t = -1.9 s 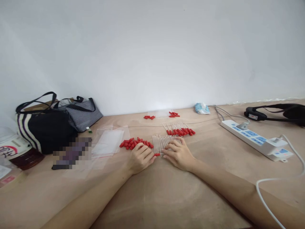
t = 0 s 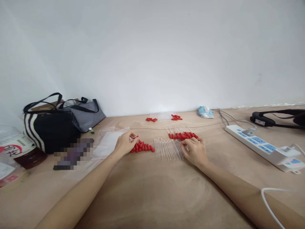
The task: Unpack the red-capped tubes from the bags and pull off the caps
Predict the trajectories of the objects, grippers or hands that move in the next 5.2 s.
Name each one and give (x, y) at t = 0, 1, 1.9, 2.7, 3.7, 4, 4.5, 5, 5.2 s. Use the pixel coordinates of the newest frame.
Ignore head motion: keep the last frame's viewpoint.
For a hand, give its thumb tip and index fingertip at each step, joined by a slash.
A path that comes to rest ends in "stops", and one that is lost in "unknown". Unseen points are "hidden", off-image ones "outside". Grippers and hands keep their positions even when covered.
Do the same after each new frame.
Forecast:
red rubber cap: hidden hidden (157, 159) (156, 161) (132, 136) hidden hidden hidden hidden
clear glass tube: hidden hidden (164, 158) (163, 161) (169, 147) (169, 146) hidden hidden hidden
red rubber cap: hidden hidden hidden hidden hidden hidden hidden (158, 133) (155, 155)
clear glass tube: hidden hidden hidden hidden hidden hidden hidden (166, 128) (165, 156)
left hand: (137, 139)/(135, 137) (168, 132)/(165, 133) (159, 160)/(160, 155) (154, 160)/(155, 161) (136, 132)/(134, 138) (144, 132)/(144, 133) (173, 134)/(169, 134) (160, 135)/(158, 135) (156, 154)/(156, 155)
right hand: (183, 144)/(182, 146) (185, 140)/(186, 146) (167, 159)/(163, 157) (172, 159)/(168, 159) (169, 149)/(168, 147) (171, 147)/(171, 147) (191, 134)/(190, 140) (181, 145)/(183, 143) (169, 160)/(169, 148)

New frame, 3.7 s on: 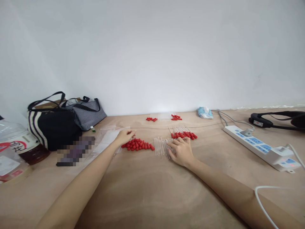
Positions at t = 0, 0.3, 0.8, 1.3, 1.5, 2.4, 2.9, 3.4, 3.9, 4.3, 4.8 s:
red rubber cap: hidden hidden hidden (158, 132) (155, 153) (159, 159) (149, 151) (131, 134) (129, 136) hidden hidden
clear glass tube: hidden hidden hidden (166, 128) (165, 154) (164, 159) (172, 146) (173, 144) (175, 143) hidden hidden
left hand: (137, 131)/(135, 137) (145, 131)/(144, 132) (173, 133)/(169, 133) (160, 134)/(159, 135) (156, 153)/(156, 153) (158, 159)/(160, 159) (147, 151)/(150, 150) (135, 135)/(133, 135) (132, 132)/(131, 137) (134, 132)/(132, 136) (180, 140)/(179, 134)
right hand: (169, 148)/(167, 146) (171, 146)/(171, 146) (190, 134)/(190, 139) (180, 144)/(182, 142) (169, 158)/(168, 147) (167, 159)/(166, 159) (176, 149)/(174, 149) (174, 144)/(173, 145) (176, 141)/(176, 142) (190, 134)/(190, 131) (189, 137)/(187, 133)

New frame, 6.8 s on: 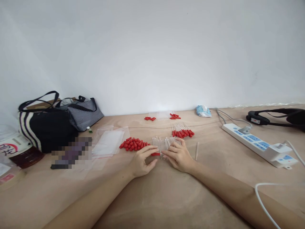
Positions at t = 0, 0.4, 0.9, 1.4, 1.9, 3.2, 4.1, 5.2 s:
red rubber cap: (155, 155) (157, 158) (148, 148) (140, 144) (138, 134) hidden hidden hidden
clear glass tube: (163, 154) (163, 158) (178, 141) hidden hidden hidden hidden hidden
red rubber cap: hidden hidden hidden hidden hidden hidden (156, 157) (136, 138)
clear glass tube: hidden hidden hidden hidden hidden (169, 128) (162, 156) (178, 139)
left hand: (155, 159)/(160, 153) (157, 158)/(158, 160) (146, 150)/(150, 147) (141, 144)/(138, 143) (137, 133)/(134, 133) (168, 130)/(166, 133) (157, 159)/(159, 154) (135, 140)/(139, 134)
right hand: (165, 156)/(161, 154) (166, 158)/(164, 159) (178, 142)/(175, 140) (187, 138)/(189, 139) unknown

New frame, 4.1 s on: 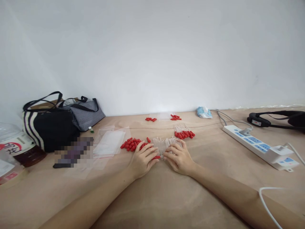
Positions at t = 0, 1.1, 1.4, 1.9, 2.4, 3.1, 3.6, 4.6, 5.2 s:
red rubber cap: (157, 157) (137, 138) (143, 136) hidden hidden hidden hidden hidden hidden
clear glass tube: (163, 156) (179, 140) (176, 144) hidden hidden hidden hidden hidden hidden
red rubber cap: hidden hidden hidden hidden (185, 133) (173, 150) (167, 156) (188, 142) (186, 142)
clear glass tube: hidden hidden hidden hidden hidden (160, 150) (161, 156) (152, 143) (165, 147)
left hand: (158, 159)/(160, 155) (136, 140)/(141, 134) (144, 136)/(144, 134) (152, 151)/(152, 150) (151, 154)/(152, 155) (153, 154)/(150, 154) (158, 157)/(159, 157) (150, 150)/(155, 144) (167, 151)/(166, 152)
right hand: (165, 158)/(162, 155) (180, 142)/(176, 140) (177, 141)/(177, 144) (175, 140)/(177, 144) (185, 132)/(187, 135) (174, 152)/(173, 152) (167, 157)/(166, 155) (190, 144)/(186, 141) (187, 143)/(183, 144)

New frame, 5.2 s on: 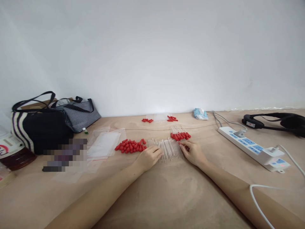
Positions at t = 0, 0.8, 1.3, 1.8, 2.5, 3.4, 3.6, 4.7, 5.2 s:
red rubber cap: hidden (181, 135) (183, 136) (165, 153) (163, 160) (187, 139) (188, 142) hidden hidden
clear glass tube: hidden hidden hidden (157, 155) (158, 161) (148, 141) (153, 143) hidden hidden
red rubber cap: hidden hidden hidden hidden hidden hidden hidden (182, 135) (165, 150)
left hand: (162, 154)/(162, 154) (164, 165)/(161, 151) (160, 157)/(158, 142) (154, 156)/(155, 154) (156, 159)/(158, 159) (146, 147)/(151, 139) (150, 145)/(156, 139) (151, 163)/(154, 154) (151, 158)/(153, 145)
right hand: (182, 145)/(179, 146) (179, 137)/(177, 137) (183, 135)/(180, 134) (170, 156)/(166, 150) (162, 160)/(163, 159) (187, 141)/(184, 139) (187, 144)/(188, 144) (180, 136)/(180, 137) (170, 152)/(166, 149)

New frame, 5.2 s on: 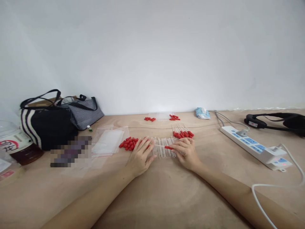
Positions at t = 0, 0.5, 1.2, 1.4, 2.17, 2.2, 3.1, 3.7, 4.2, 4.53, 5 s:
red rubber cap: (168, 148) (162, 155) (173, 153) (186, 136) (188, 140) (188, 140) hidden hidden hidden hidden hidden
clear glass tube: (159, 146) (158, 155) (151, 152) (150, 148) (158, 147) (159, 147) hidden hidden hidden hidden hidden
red rubber cap: hidden hidden hidden hidden hidden hidden (183, 135) (167, 154) (163, 156) (164, 158) (165, 160)
clear glass tube: hidden hidden hidden hidden hidden hidden hidden (160, 154) (159, 157) (159, 159) (161, 160)
left hand: (154, 155)/(156, 142) (158, 156)/(160, 156) (151, 156)/(153, 156) (147, 150)/(150, 147) (157, 147)/(159, 148) (158, 147)/(160, 148) (155, 155)/(156, 144) (157, 158)/(161, 151) (159, 158)/(162, 156) (160, 159)/(160, 159) (157, 158)/(158, 158)
right hand: (173, 149)/(169, 147) (164, 157)/(162, 154) (174, 154)/(172, 154) (188, 139)/(184, 136) (189, 139)/(189, 143) (189, 139)/(189, 142) (179, 136)/(180, 137) (172, 156)/(168, 153) (165, 158)/(163, 155) (168, 158)/(165, 158) (172, 158)/(171, 160)

